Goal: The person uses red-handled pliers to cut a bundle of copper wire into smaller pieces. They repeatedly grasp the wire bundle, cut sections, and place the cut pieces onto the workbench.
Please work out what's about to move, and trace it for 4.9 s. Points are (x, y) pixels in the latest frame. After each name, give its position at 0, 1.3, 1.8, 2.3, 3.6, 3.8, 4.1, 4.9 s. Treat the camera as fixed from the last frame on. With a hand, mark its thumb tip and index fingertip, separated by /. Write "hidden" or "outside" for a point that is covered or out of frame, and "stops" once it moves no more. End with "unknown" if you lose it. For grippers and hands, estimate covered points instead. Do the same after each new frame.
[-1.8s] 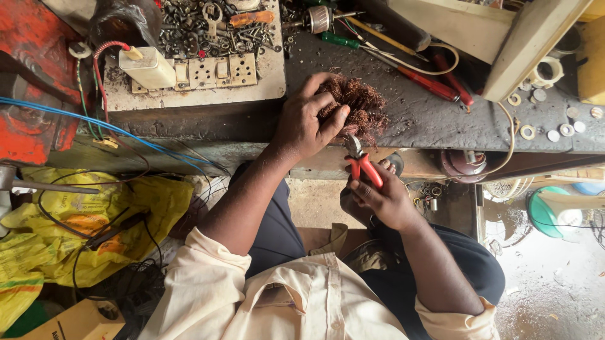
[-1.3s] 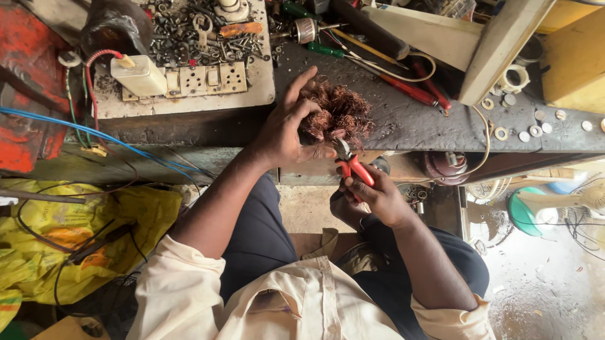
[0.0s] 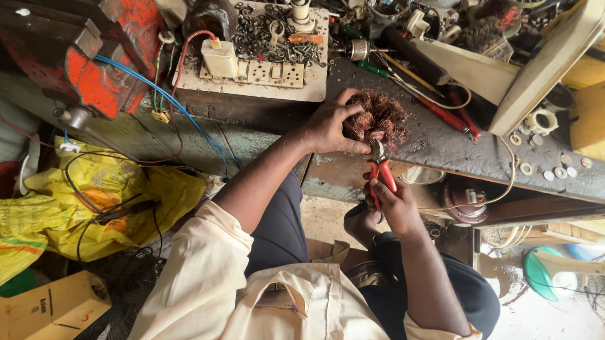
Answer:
right hand: (374, 181)/(365, 178) (373, 185)/(368, 184) (370, 191)/(366, 178) (365, 188)/(364, 172) (364, 179)/(367, 170) stops

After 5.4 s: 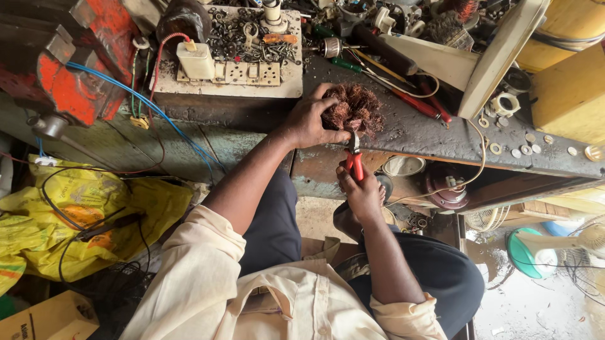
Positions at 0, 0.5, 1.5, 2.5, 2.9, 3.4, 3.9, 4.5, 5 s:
red-handled cutting pliers: (355, 158) (352, 161) (356, 167) (355, 164) (349, 164) (350, 164) (348, 170) (351, 175) (347, 185)
right hand: (340, 170)/(342, 160) (339, 166)/(339, 162) (342, 185)/(348, 169) (343, 186)/(346, 174) (343, 186)/(342, 171) (341, 181)/(339, 170) (337, 178)/(341, 174) (351, 184)/(336, 178) (345, 197)/(338, 187)

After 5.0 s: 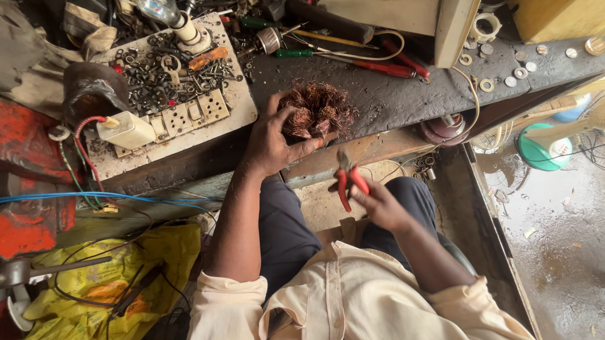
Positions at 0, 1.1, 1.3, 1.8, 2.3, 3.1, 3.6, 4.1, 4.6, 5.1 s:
red-handled cutting pliers: (348, 176) (340, 162) (340, 163) (334, 167) (330, 167) (331, 177) (325, 180) (335, 177) (330, 173) (330, 182)
copper wire winding bundle: (317, 111) (317, 113) (318, 115) (314, 119) (316, 118) (318, 122) stops
left hand: (321, 144)/(307, 105) (322, 146)/(306, 104) (322, 145)/(306, 106) (309, 124)/(299, 110) (303, 118)/(298, 113) (310, 129)/(299, 123) stops
right hand: (351, 191)/(339, 178) (337, 178)/(335, 167) (336, 176)/(334, 169) (328, 184)/(325, 171) (318, 176)/(319, 162) (327, 194)/(324, 184) (322, 195)/(318, 180) (330, 193)/(328, 185) (323, 187)/(321, 173) (326, 196)/(326, 180)

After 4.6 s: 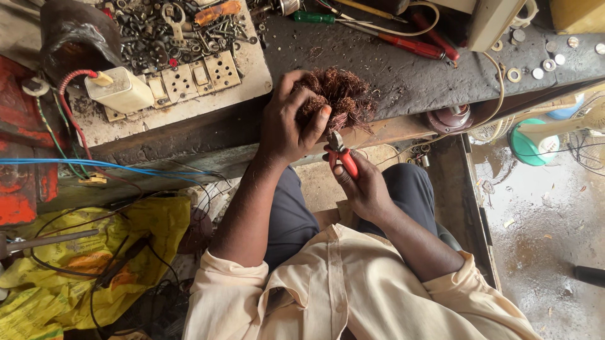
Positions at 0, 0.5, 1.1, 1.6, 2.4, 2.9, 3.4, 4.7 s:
red-handled cutting pliers: (341, 155) (339, 165) (350, 158) (350, 159) (339, 152) (341, 156) (343, 157) (371, 66)
left hand: (329, 107)/(315, 96) (329, 108)/(315, 97) (331, 112)/(317, 101) (332, 114)/(316, 101) (324, 105)/(314, 100) (325, 108)/(313, 102) (324, 108)/(312, 101) (321, 97)/(309, 94)
right hand: (333, 169)/(331, 154) (335, 179)/(335, 162) (344, 176)/(344, 168) (344, 175)/(343, 160) (324, 159)/(327, 150) (332, 162)/(342, 142) (343, 165)/(359, 139) (352, 138)/(370, 122)

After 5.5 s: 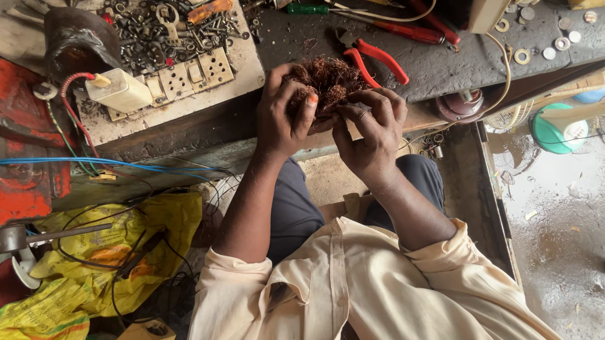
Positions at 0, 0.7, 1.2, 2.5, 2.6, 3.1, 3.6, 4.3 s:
left hand: (315, 96)/(306, 93) (315, 97)/(307, 92) (322, 97)/(311, 85) (329, 132)/(325, 126) (334, 129)/(327, 118) (328, 127)/(329, 106) (336, 122)/(328, 109) (335, 121)/(325, 120)
right hand: (336, 119)/(339, 108) (352, 106)/(356, 104) (342, 110)/(358, 97) (345, 106)/(358, 96) (345, 106)/(358, 96) (344, 104)/(357, 95) (344, 107)/(357, 97) (342, 110)/(355, 101)

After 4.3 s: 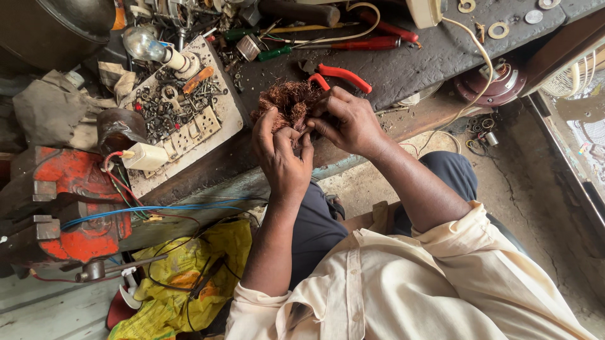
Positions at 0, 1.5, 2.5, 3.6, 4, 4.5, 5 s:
red-handled cutting pliers: (330, 76) (330, 76) (330, 76) (336, 76) (367, 93) (352, 169) (334, 152)
left hand: (308, 134)/(295, 135) (308, 135)/(290, 122) (311, 137)/(264, 100) (313, 136)/(266, 100) stops
right hand: (310, 123)/(319, 113) (310, 123)/(318, 112) (312, 123)/(320, 108) (339, 101)/(348, 66) (380, 115)/(388, 89) (356, 192)/(345, 173) (339, 176)/(336, 158)

